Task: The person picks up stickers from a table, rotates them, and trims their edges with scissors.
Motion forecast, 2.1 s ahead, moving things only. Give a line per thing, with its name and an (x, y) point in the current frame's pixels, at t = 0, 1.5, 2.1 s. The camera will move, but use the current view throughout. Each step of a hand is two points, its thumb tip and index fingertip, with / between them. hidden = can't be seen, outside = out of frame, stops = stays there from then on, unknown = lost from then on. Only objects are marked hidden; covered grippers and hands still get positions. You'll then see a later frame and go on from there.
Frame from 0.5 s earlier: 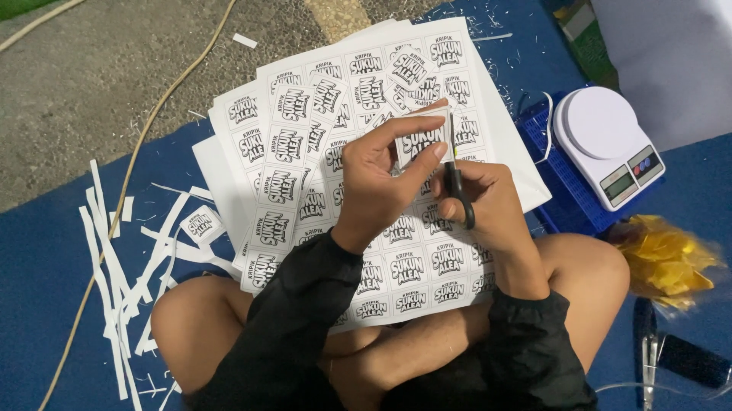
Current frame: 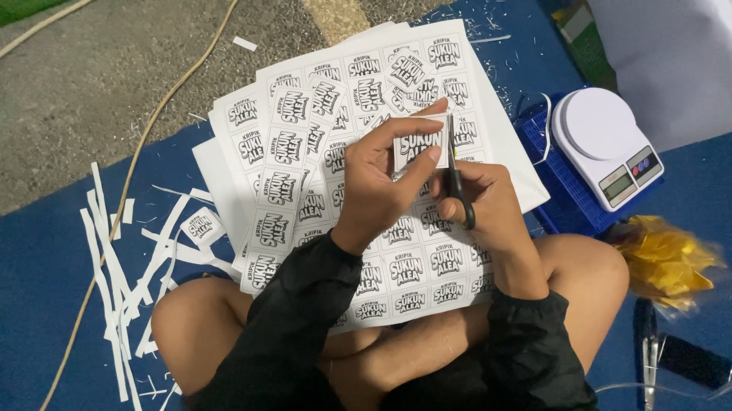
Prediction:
white square sticker with black lettering: (420, 143) (403, 139) (398, 132)
left hand: (440, 151)/(447, 128) (412, 142)/(387, 93) (410, 138)/(391, 94)

